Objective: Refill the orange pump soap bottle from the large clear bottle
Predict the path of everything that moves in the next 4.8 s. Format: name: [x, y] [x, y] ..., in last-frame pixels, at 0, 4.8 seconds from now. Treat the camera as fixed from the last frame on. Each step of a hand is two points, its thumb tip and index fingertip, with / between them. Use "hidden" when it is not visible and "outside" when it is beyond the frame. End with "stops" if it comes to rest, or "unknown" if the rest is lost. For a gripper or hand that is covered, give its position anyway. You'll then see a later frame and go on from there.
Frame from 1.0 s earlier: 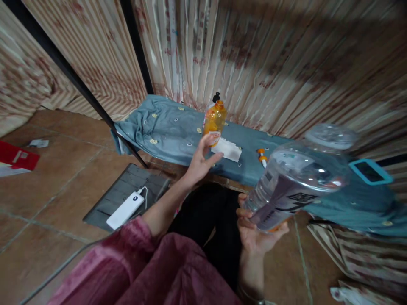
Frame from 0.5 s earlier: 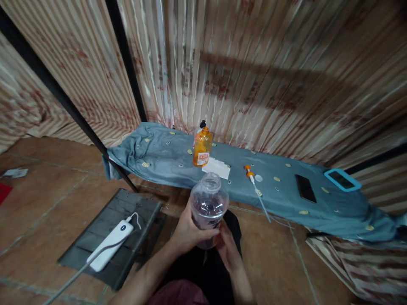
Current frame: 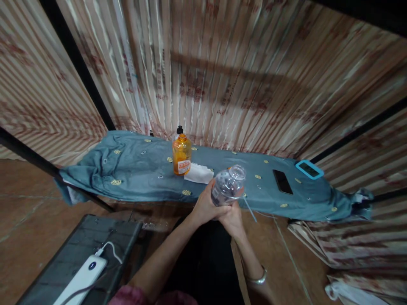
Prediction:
large clear plastic bottle: [228, 186] [233, 174]
orange soap bottle: [182, 155] outside
white paper tissue: [199, 174] [116, 223]
left hand: [231, 211]/[220, 179] outside/[90, 294]
right hand: [209, 208]/[220, 191] [119, 229]/[118, 224]

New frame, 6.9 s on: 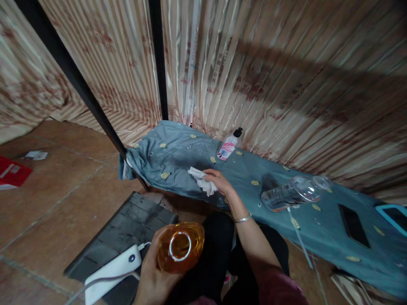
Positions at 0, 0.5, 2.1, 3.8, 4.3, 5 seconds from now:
orange soap bottle: [180, 247] [194, 174] [204, 149] [209, 155] stops
white paper tissue: [202, 180] [217, 163] [216, 181] hidden hidden [236, 227]
left hand: [187, 256]/[173, 228] [209, 188]/[191, 170] [214, 160]/[203, 145] [236, 210]/[234, 210] [232, 213]/[229, 210] [238, 224]/[233, 220]
right hand: [201, 175]/[200, 173] [213, 168]/[214, 164] [219, 185]/[218, 182] [223, 202]/[221, 204] [222, 197]/[220, 196] [239, 220]/[238, 219]

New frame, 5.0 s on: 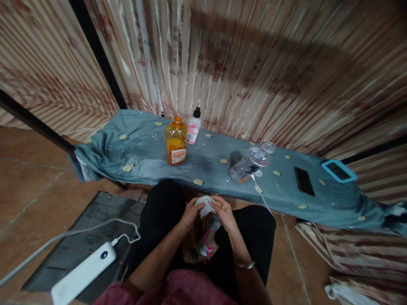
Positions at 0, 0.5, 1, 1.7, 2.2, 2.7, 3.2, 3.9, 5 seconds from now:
large clear plastic bottle: [250, 164] [250, 164] [250, 164] [250, 164] [250, 164] [250, 164] [252, 160] [232, 160] [226, 152]
orange soap bottle: [176, 142] [176, 142] [177, 145] [168, 137] [196, 141] [197, 143] [197, 143] [200, 144] [206, 144]
white paper tissue: [205, 205] [210, 187] [202, 173] [194, 160] [200, 164] stops
left hand: [207, 202]/[204, 200] [200, 190]/[197, 186] [182, 161]/[161, 145] [179, 146]/[163, 134] [201, 152]/[190, 140] [203, 155]/[189, 138] [202, 155]/[189, 138] [201, 155]/[193, 143] [203, 155]/[195, 143]
right hand: [209, 198]/[209, 198] [216, 183]/[215, 183] unknown

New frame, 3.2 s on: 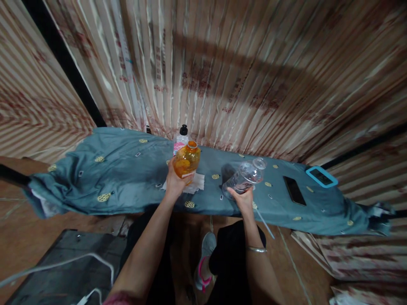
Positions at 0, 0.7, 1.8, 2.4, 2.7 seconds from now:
large clear plastic bottle: [245, 177] [225, 183] [218, 175] [222, 173] [223, 172]
orange soap bottle: [187, 160] [189, 160] [196, 160] stops
left hand: [193, 175]/[177, 157] [191, 175]/[182, 162] stops
right hand: [229, 185]/[239, 182] [213, 195]/[221, 188] [221, 193]/[230, 168] [227, 193]/[236, 161] [230, 190]/[237, 159]

